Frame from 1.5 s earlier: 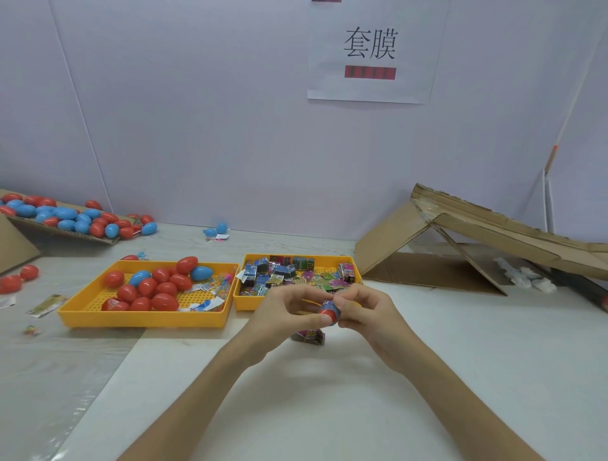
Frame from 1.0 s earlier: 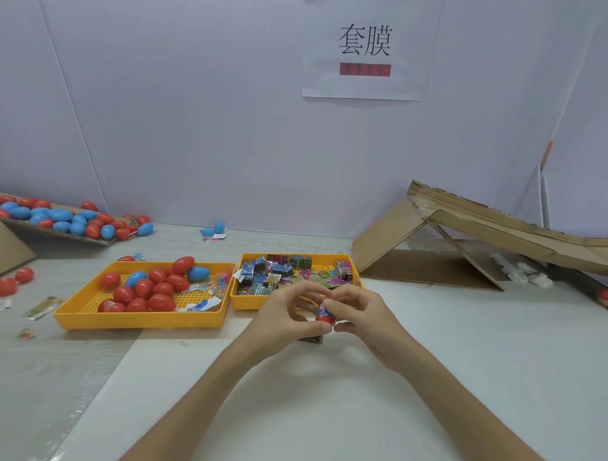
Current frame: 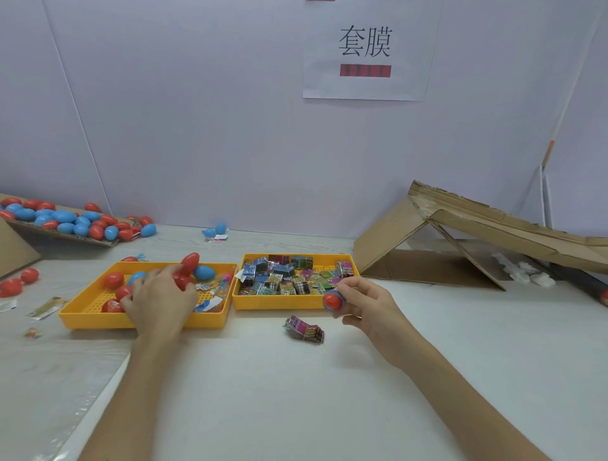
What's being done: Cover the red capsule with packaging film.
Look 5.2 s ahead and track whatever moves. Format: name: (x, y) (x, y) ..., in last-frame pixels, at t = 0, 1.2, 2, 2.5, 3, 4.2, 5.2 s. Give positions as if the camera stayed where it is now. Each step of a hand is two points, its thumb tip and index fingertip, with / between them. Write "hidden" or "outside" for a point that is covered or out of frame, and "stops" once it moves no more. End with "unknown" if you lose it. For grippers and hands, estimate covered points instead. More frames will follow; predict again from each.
red capsule with blue film sleeve: (333, 301) (492, 213) hidden hidden hidden hidden hidden
red capsule: hidden (221, 263) (281, 292) (281, 323) (282, 324) (284, 305) (281, 303)
left hand: (184, 282)/(178, 269) (231, 256)/(235, 254) (277, 288)/(292, 295) (307, 333)/(299, 320) (306, 331)/(301, 319) (309, 311)/(305, 304) (304, 304)/(302, 304)
right hand: (336, 285)/(334, 289) (347, 272)/(337, 269) (304, 331)/(302, 321) (309, 332)/(305, 326) (335, 284)/(330, 283) (313, 297)/(318, 297) (315, 297)/(310, 290)

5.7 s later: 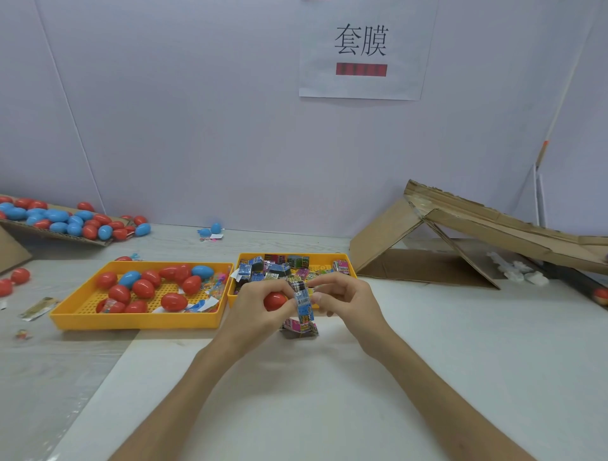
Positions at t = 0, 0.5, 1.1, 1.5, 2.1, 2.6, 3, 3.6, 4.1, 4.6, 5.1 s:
red capsule: (275, 301) (277, 301) (280, 301) (279, 301) (278, 299) (276, 297) (274, 296) (273, 295) (275, 295) (277, 298) (282, 291)
blue printed film sleeve: (303, 300) (304, 302) (303, 306) (302, 310) (306, 308) (309, 306) (311, 303) (308, 304) (309, 293) (310, 289) (312, 286)
left hand: (297, 302)/(299, 304) (301, 304)/(300, 304) (298, 305)/(300, 298) (296, 304)/(298, 300) (298, 303)/(298, 300) (300, 298)/(302, 297) (303, 292)/(304, 295) (301, 294)/(305, 295) (304, 292)/(307, 288) (305, 299)/(306, 293) (291, 284)/(308, 270)
right hand: (314, 295)/(309, 287) (310, 301)/(307, 287) (306, 310)/(304, 289) (302, 315)/(297, 293) (301, 310)/(301, 296) (305, 307)/(304, 295) (308, 303)/(308, 294) (308, 304)/(308, 289) (308, 296)/(309, 294) (309, 296)/(309, 289) (318, 283)/(317, 291)

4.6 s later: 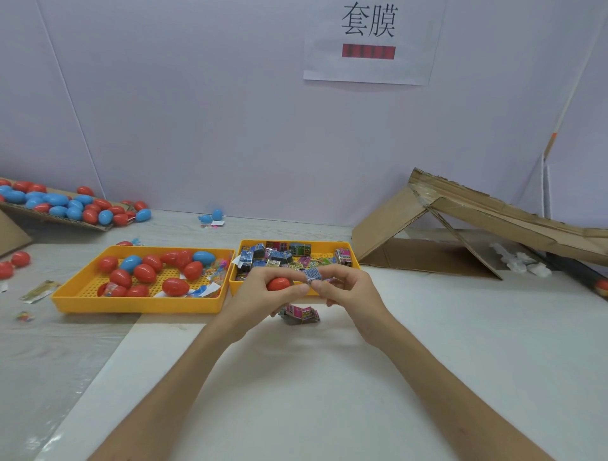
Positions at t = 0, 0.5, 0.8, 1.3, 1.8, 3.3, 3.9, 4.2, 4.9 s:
red capsule: (279, 284) (285, 277) (291, 277) (295, 281) (296, 284) (299, 280) (298, 273) stops
blue printed film sleeve: (313, 276) (314, 273) (316, 274) (314, 276) (312, 278) (306, 275) (299, 266) stops
left hand: (307, 286)/(308, 280) (294, 270)/(310, 257) (297, 277)/(310, 262) (309, 282)/(309, 260) (312, 290)/(310, 270) (313, 289)/(301, 274) (301, 279)/(291, 274) (302, 274)/(305, 273) (305, 274)/(299, 281)
right hand: (312, 282)/(311, 276) (321, 270)/(320, 277) (319, 271)/(318, 280) (319, 273)/(313, 279) (318, 276)/(312, 283) (310, 282)/(312, 263) (296, 292)/(310, 267) (309, 283)/(308, 260) (306, 286)/(304, 259)

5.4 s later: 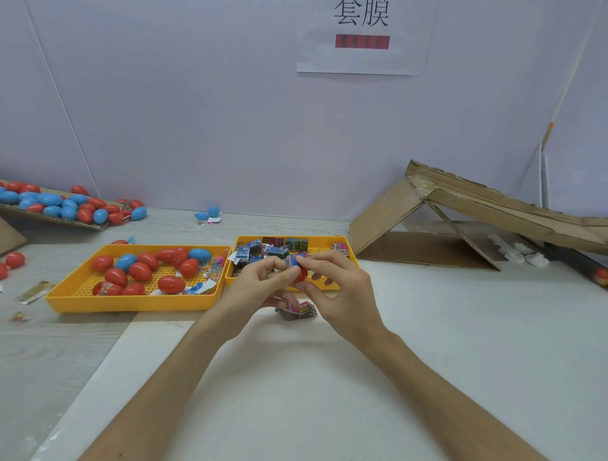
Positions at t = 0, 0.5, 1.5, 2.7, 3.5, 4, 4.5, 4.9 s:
blue printed film sleeve: (295, 261) (292, 264) (305, 263) stops
left hand: (300, 269)/(296, 276) (300, 272)/(301, 272) (302, 277)/(304, 266) (296, 272)/(300, 259) (300, 272)/(300, 262) (299, 270)/(297, 259) stops
right hand: (302, 280)/(301, 255) (303, 280)/(295, 257) (310, 267)/(312, 254) (311, 268)/(312, 248) (316, 264)/(323, 255) (312, 268)/(318, 265) (309, 270)/(312, 269) (309, 269)/(311, 268)

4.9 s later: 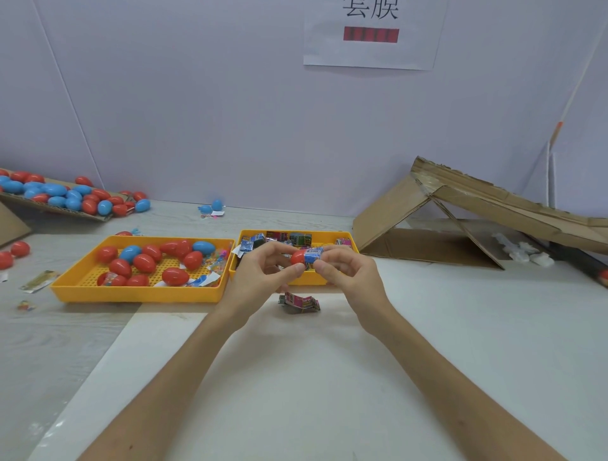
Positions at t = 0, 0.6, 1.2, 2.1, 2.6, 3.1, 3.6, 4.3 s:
red capsule: (301, 259) (303, 259) (305, 263) (306, 268) (311, 267) (306, 271) (306, 270) (310, 268)
blue printed film sleeve: (313, 256) (312, 258) (312, 262) (312, 268) (305, 265) (301, 269) (306, 268) (309, 267)
left hand: (303, 263)/(298, 252) (301, 261)/(299, 256) (304, 265)/(301, 257) (299, 263)/(302, 261) (310, 265)/(308, 255) (307, 269)/(307, 256) (309, 275)/(313, 253) (308, 278)/(319, 253)
right hand: (314, 264)/(316, 263) (309, 269)/(324, 243) (306, 270)/(313, 251) (303, 276)/(308, 257) (302, 279)/(305, 258) (302, 282)/(300, 262) (313, 260)/(310, 255) (318, 264)/(316, 263)

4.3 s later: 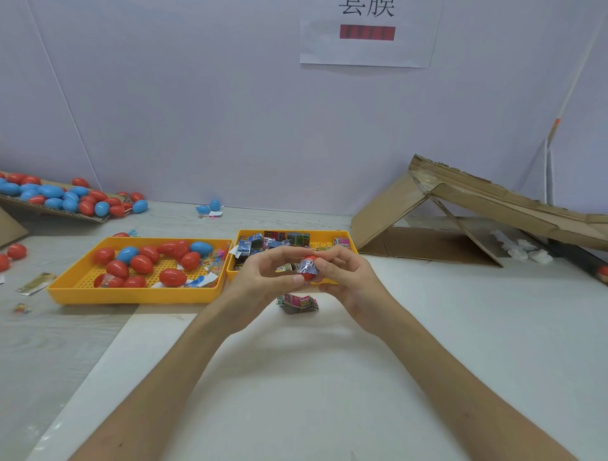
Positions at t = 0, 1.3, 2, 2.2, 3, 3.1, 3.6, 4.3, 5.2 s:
left hand: (306, 277)/(316, 252) (303, 269)/(314, 249) (304, 275)/(313, 255) (304, 270)/(315, 257) (302, 265)/(313, 260) (301, 266)/(313, 260) (300, 259)/(317, 246) (306, 267)/(315, 256) (299, 252)/(319, 253)

